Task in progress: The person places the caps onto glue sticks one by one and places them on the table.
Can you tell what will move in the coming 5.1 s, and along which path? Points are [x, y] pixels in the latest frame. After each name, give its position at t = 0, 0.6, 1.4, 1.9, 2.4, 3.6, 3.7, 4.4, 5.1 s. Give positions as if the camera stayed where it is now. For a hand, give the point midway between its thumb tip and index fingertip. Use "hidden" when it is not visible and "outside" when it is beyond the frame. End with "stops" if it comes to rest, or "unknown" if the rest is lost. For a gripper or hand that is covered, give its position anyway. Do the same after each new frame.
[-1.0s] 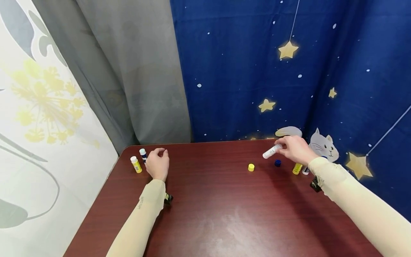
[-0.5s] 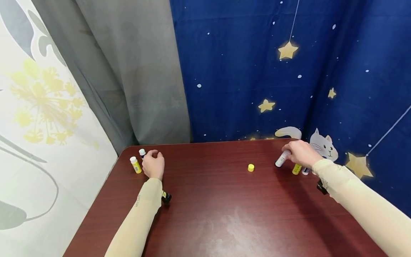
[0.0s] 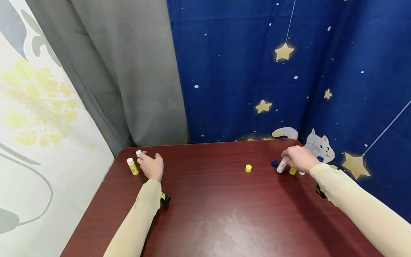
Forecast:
dark blue glue stick: [140, 156] [140, 156] [140, 156] [140, 157] [140, 156] [150, 152] [149, 150] [159, 141] [163, 137]
left hand: [147, 153] [146, 153] [138, 155] [138, 156] [138, 157] [147, 151] [147, 149] [159, 139] [162, 136]
right hand: [281, 159] [281, 161] [281, 161] [281, 160] [283, 160] [268, 153] [266, 154] [271, 160] [270, 160]

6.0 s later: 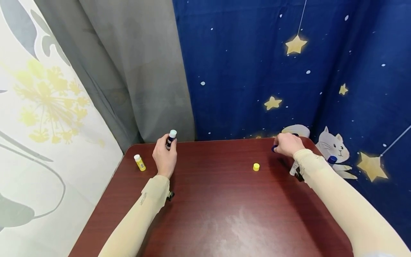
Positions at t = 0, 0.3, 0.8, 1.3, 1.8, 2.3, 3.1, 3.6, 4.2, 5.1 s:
dark blue glue stick: [171, 138] [171, 140] [176, 140] [179, 140] [182, 142] [185, 144] [191, 146] [194, 148] [197, 149] [201, 152]
blue glue stick cap: [274, 148] [271, 146] [267, 141] [260, 137] [255, 134] [249, 134] [237, 137] [231, 139] [227, 141] [220, 146]
left hand: [169, 137] [169, 138] [174, 139] [175, 140] [178, 141] [182, 144] [188, 145] [191, 148] [194, 148] [197, 151]
right hand: [271, 148] [268, 146] [264, 140] [257, 137] [252, 134] [246, 134] [235, 137] [229, 139] [224, 141] [217, 146]

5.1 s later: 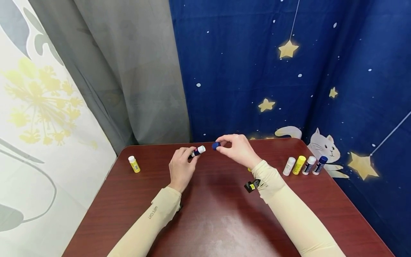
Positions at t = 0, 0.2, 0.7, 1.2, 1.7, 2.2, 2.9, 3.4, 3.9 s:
blue glue stick cap: [216, 146] [214, 148] [211, 148] [211, 149] [210, 150] [209, 151] [209, 151] [207, 153] [209, 150]
right hand: [213, 146] [211, 147] [209, 148] [208, 149] [207, 150] [207, 151] [207, 151] [204, 154] [206, 151]

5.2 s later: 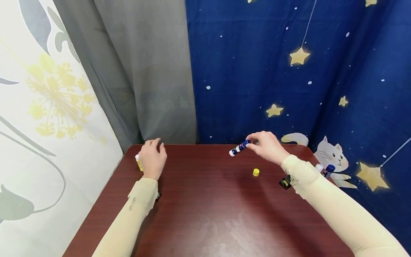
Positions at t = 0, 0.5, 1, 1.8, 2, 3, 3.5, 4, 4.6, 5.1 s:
dark blue glue stick: [238, 149] [253, 149] [263, 149] [278, 152] [279, 155] [284, 164] [286, 170] stops
blue glue stick cap: [246, 143] [262, 143] [272, 143] [285, 146] [286, 148] [290, 156] [290, 163] [289, 166] stops
yellow glue stick: [139, 163] [139, 163] [139, 163] [139, 163] [139, 158] [140, 156] [143, 153] [146, 150] [147, 149] [148, 147]
left hand: [157, 142] [141, 140] [135, 142] [138, 153] [136, 156] [137, 156] [140, 152] [143, 150] [145, 148] [145, 146]
right hand: [242, 144] [259, 144] [269, 143] [281, 146] [283, 150] [286, 156] [286, 163] [286, 165] [282, 164] [273, 157]

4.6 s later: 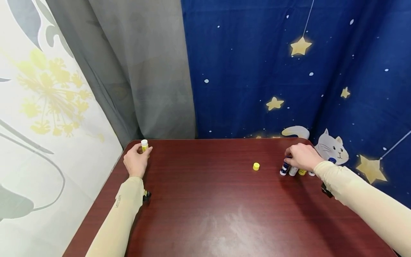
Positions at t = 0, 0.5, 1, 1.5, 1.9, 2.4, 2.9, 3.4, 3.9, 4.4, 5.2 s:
yellow glue stick: [145, 147] [145, 145] [148, 142] [151, 142] [152, 144] [155, 144] [160, 144] [165, 144] [171, 143] [177, 142] [188, 144]
yellow glue stick cap: [256, 166] [256, 166] [256, 166] [256, 166] [255, 165] [255, 160] [251, 151] [245, 145] [238, 140] [231, 138] [221, 135]
left hand: [143, 145] [143, 143] [146, 139] [150, 140] [151, 142] [153, 142] [160, 143] [165, 142] [171, 142] [177, 141] [189, 143]
right hand: [282, 159] [273, 152] [261, 153] [251, 161] [251, 166] [249, 161] [246, 152] [240, 145] [233, 141] [227, 138] [216, 136]

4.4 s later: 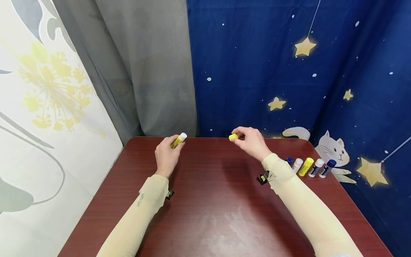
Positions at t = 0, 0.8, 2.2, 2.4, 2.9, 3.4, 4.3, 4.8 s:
yellow glue stick: [179, 141] [190, 143] [204, 148] [204, 147] [205, 148] [205, 149] [207, 149] [214, 148]
yellow glue stick cap: [233, 137] [223, 135] [214, 143] [213, 143] [213, 144] [212, 145] [212, 146] [222, 143]
left hand: [179, 139] [190, 141] [203, 147] [202, 148] [204, 148] [204, 149] [205, 149] [199, 147]
right hand: [228, 138] [218, 135] [208, 143] [208, 143] [207, 145] [206, 146] [206, 146] [217, 143]

